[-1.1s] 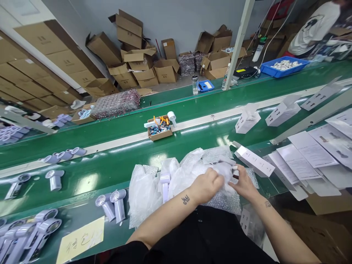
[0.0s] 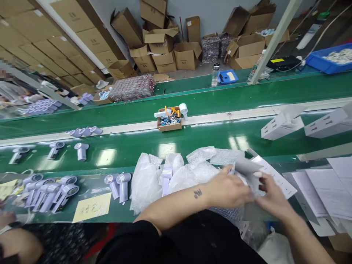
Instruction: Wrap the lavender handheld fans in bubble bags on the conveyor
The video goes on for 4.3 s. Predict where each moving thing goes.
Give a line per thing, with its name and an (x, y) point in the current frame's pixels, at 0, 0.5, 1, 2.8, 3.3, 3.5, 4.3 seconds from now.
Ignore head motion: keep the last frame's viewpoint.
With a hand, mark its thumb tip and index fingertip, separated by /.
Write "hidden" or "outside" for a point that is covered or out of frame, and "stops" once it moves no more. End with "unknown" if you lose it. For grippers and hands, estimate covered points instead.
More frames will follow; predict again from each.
lavender fan in bubble bag: (250, 180) (233, 122) (239, 121) hidden hidden hidden hidden
white product box: (247, 176) (231, 121) (239, 128) stops
clear bubble bag: hidden (207, 172) (207, 182) (190, 190) (176, 190) (176, 190) hidden
clear bubble bag: (227, 157) (227, 157) (221, 152) hidden (194, 192) (194, 183) hidden
left hand: (239, 190)/(239, 189) (203, 159)/(203, 157) (206, 181)/(200, 180) (192, 209)/(194, 193) (179, 214)/(183, 199) (171, 219)/(178, 211) (127, 191)/(121, 194)
right hand: (246, 189)/(252, 171) (233, 130)/(240, 117) (228, 156)/(227, 156) unknown

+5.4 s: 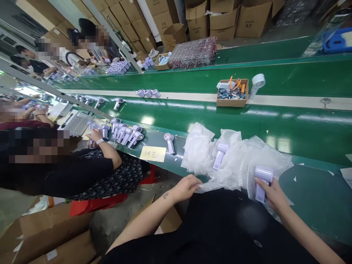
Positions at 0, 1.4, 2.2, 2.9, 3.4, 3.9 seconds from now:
lavender handheld fan: hidden (308, 208) outside (336, 173) outside hidden
white product box: (348, 176) (348, 176) (348, 176) outside (324, 177) (325, 183)
clear bubble bag: (212, 186) (271, 188) (347, 192) (309, 173) (337, 175) hidden
left hand: (199, 185)/(202, 185) (273, 181)/(278, 182) (345, 178)/(338, 177) (319, 156)/(304, 160) (342, 174)/(341, 167) outside

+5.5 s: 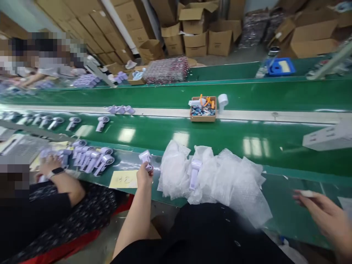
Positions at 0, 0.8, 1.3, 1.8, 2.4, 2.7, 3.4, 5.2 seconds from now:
lavender handheld fan: (146, 161) (329, 259) (307, 255) (304, 260) outside outside outside (330, 223)
clear bubble bag: hidden (257, 195) (272, 221) (300, 216) (300, 211) (295, 213) (289, 213) (335, 221)
left hand: (152, 162)/(153, 165) (241, 174)/(256, 174) (249, 193)/(250, 199) (285, 213)/(285, 215) (296, 221)/(295, 222) (273, 226)/(279, 226) (284, 238)/(285, 236) (320, 202)/(301, 192)
right hand: (295, 199)/(300, 195) (329, 253)/(317, 243) (305, 247)/(298, 242) (306, 252)/(293, 231) (303, 254)/(300, 229) (303, 256)/(297, 244) (306, 254)/(306, 250) unknown

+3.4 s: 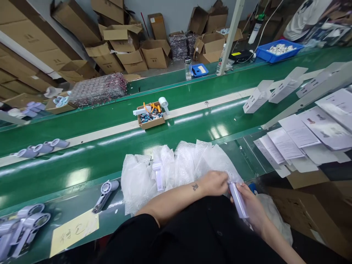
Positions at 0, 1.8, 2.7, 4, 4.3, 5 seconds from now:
lavender handheld fan: (237, 197) (228, 156) (230, 145) (244, 138) hidden hidden
lavender handheld fan: (106, 195) (106, 195) (106, 195) (106, 195) (106, 195) (94, 189)
white product box: hidden outside (223, 171) (237, 135) (238, 120) (238, 107)
clear bubble bag: (221, 165) (228, 153) (230, 143) (245, 138) hidden hidden
left hand: (224, 184)/(225, 183) (220, 147)/(215, 147) (215, 137)/(211, 140) (208, 165)/(208, 161) (115, 189)/(119, 191) (106, 191)/(103, 196)
right hand: (234, 185)/(237, 183) outside (226, 169)/(225, 155) (236, 145)/(238, 138) unknown

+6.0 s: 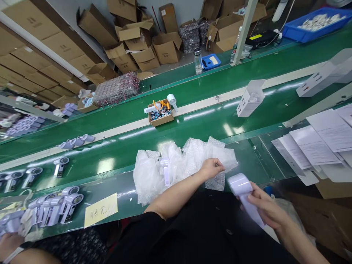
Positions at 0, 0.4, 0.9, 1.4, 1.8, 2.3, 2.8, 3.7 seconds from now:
lavender handheld fan: (245, 197) (239, 188) (239, 188) (247, 183) (252, 162) (238, 155) (220, 155) hidden
white product box: hidden hidden hidden hidden hidden outside outside (225, 152)
clear bubble bag: (224, 159) (221, 160) (220, 157) (231, 154) (251, 161) (241, 155) (222, 155) hidden
left hand: (224, 168)/(222, 168) (221, 168)/(220, 169) (223, 177)/(226, 175) (237, 175)/(238, 175) (241, 154)/(239, 154) (236, 152)/(235, 152) (213, 146)/(211, 148) (232, 162)/(235, 158)
right hand: (247, 193)/(241, 181) (235, 181)/(232, 177) (235, 177)/(235, 171) (243, 168)/(243, 171) (267, 158)/(266, 165) outside (333, 155)/outside (228, 168)/(229, 157)

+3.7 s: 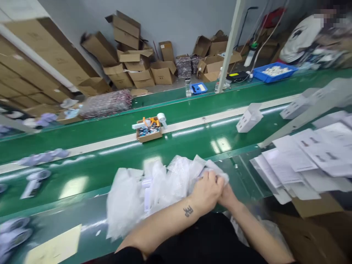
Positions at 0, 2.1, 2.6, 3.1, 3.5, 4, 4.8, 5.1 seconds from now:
lavender handheld fan: hidden hidden (69, 228) (89, 212) (215, 186) (230, 211) (228, 211) (212, 213)
white product box: (209, 172) hidden hidden (236, 125) stops
clear bubble bag: hidden hidden hidden hidden (193, 180) (205, 184) (200, 188) (198, 187)
left hand: (213, 183)/(216, 179) (91, 225)/(91, 223) (82, 223)/(80, 220) (91, 211)/(98, 211) (198, 199)/(198, 198) (197, 189)/(201, 183) (197, 196)/(198, 198) (201, 193)/(203, 197)

